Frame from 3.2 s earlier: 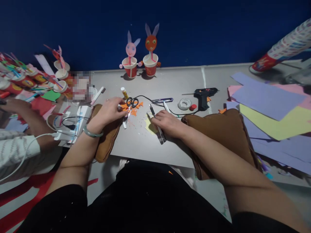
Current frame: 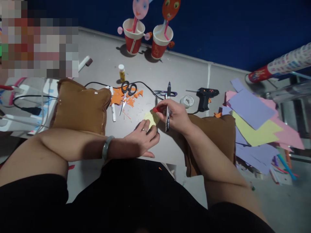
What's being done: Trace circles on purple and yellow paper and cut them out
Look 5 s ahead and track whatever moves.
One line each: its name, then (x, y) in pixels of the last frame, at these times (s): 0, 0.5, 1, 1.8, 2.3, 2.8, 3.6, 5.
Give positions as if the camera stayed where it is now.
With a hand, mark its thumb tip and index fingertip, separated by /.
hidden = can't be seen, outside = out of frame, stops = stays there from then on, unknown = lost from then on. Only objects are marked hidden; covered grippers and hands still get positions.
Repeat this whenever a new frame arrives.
black pen: (168, 107) (163, 109) (164, 109) (164, 109) (164, 109) (164, 109) (164, 109) (182, 102)
left hand: (153, 155)/(157, 133) (154, 151)/(158, 129) (154, 151)/(158, 129) (154, 152)/(159, 130) (154, 152)/(159, 130) (154, 151)/(158, 130) (154, 151)/(157, 130) (147, 132)/(143, 126)
right hand: (158, 112)/(157, 108) (155, 115)/(153, 110) (156, 114)/(153, 109) (154, 115)/(152, 109) (154, 115)/(152, 108) (155, 115)/(152, 108) (154, 115)/(153, 108) (168, 99)/(169, 95)

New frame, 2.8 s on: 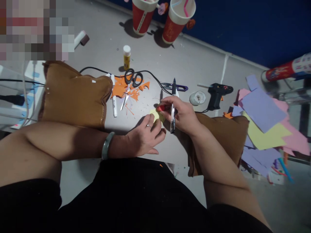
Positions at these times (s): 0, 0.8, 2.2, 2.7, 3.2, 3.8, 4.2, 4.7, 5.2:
black pen: (173, 106) (173, 106) (196, 98) (216, 100) (200, 96) (192, 78) (178, 74) (176, 76) (187, 81)
small yellow paper scrap: (154, 115) (154, 115) (160, 117) (158, 117) stops
left hand: (157, 150)/(164, 128) (157, 150)/(163, 128) (151, 130)/(147, 123) (150, 127)/(144, 124) (156, 132)/(152, 123) (159, 135)/(155, 124) stops
right hand: (161, 112)/(160, 103) (161, 112)/(160, 103) (180, 94)/(181, 90) (211, 86)/(197, 79) (173, 99)/(174, 98) (166, 93)/(169, 94) (162, 96)/(162, 95) (162, 96)/(161, 96) (166, 96)/(167, 98)

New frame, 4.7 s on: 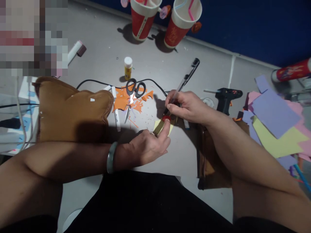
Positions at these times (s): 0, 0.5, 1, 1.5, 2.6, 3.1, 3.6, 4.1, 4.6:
black pen: (182, 86) (195, 92) (204, 100) (206, 117) (181, 138) (167, 151) (156, 144) (158, 148) (163, 151)
small yellow paper scrap: (161, 126) (162, 127) (163, 126) (167, 124) (166, 128) (169, 126) (173, 123) (172, 123) (170, 124)
left hand: (166, 147)/(160, 136) (166, 148)/(160, 136) (161, 143)/(159, 135) (156, 138)/(164, 128) (153, 132)/(161, 117) (154, 130)/(164, 115) (155, 130)/(164, 116) (153, 131)/(164, 117) (152, 131)/(164, 116)
right hand: (167, 107)/(166, 107) (171, 108)/(173, 109) (175, 111)/(177, 112) (179, 117)/(181, 120) (168, 128)/(167, 130) (165, 134)/(160, 137) (161, 130)/(155, 130) (162, 132)/(156, 133) (164, 136)/(159, 136)

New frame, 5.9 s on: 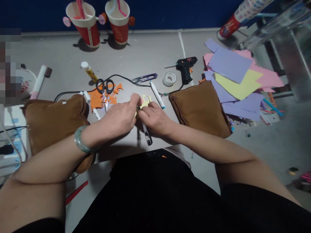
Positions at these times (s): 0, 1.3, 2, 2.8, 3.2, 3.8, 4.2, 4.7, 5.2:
black pen: (145, 128) (147, 127) (168, 98) (158, 104) (159, 94) (166, 91) (160, 102) (157, 102) (155, 104)
red bottle cap: (141, 101) (141, 101) (142, 101) (142, 100) (144, 95) (149, 93) (146, 101) (143, 102) (142, 102)
small yellow paper scrap: (145, 102) (145, 102) (142, 112) (142, 113) (141, 108) (142, 105) (140, 107) stops
left hand: (131, 114)/(138, 101) (131, 115)/(138, 102) (130, 114)/(137, 102) (131, 112)/(138, 100) (130, 107)/(138, 100) (142, 117)/(139, 111) (144, 119)/(138, 113) (140, 119)/(140, 115) (138, 121)/(141, 116)
right hand: (141, 114)/(139, 117) (142, 113)/(141, 117) (151, 99)/(153, 101) (144, 103)/(145, 97) (142, 97)/(147, 89) (148, 96)/(153, 86) (147, 102)/(147, 97) (144, 103)/(144, 100) (143, 103)/(143, 101)

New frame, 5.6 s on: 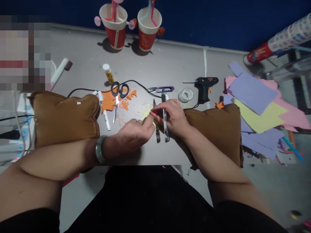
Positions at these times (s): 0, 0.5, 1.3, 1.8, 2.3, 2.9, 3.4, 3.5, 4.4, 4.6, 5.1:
small yellow paper scrap: (148, 113) (151, 118) (149, 116) (150, 117) (151, 118) (152, 119) (151, 119) (152, 119) (148, 116) stops
right hand: (153, 114)/(154, 112) (157, 115)/(154, 110) (159, 117)/(158, 114) (156, 115)/(158, 113) (161, 114)/(159, 112) (157, 115)/(158, 111) (155, 114)/(155, 112) stops

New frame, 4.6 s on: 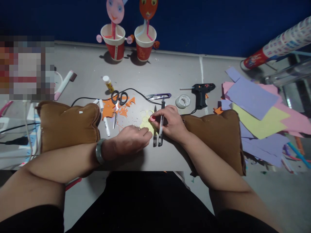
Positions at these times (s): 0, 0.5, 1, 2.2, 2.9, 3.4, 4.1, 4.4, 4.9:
black pen: (162, 123) (162, 123) (161, 123) (183, 116) (179, 115) (177, 121) (171, 136) (171, 136) (168, 137)
left hand: (144, 136)/(143, 138) (143, 137)/(142, 138) (145, 134)/(144, 132) (145, 134)/(141, 134) (145, 135)/(143, 134) (145, 134)/(143, 133) (145, 134)/(144, 133) (145, 134)/(144, 133) (144, 134)/(148, 129)
right hand: (152, 120)/(153, 118) (152, 120)/(153, 118) (153, 120)/(154, 117) (166, 116)/(167, 118) (163, 114)/(164, 118) (162, 118)/(164, 122) (158, 127)/(161, 133) (158, 128)/(162, 134) (154, 130)/(157, 134)

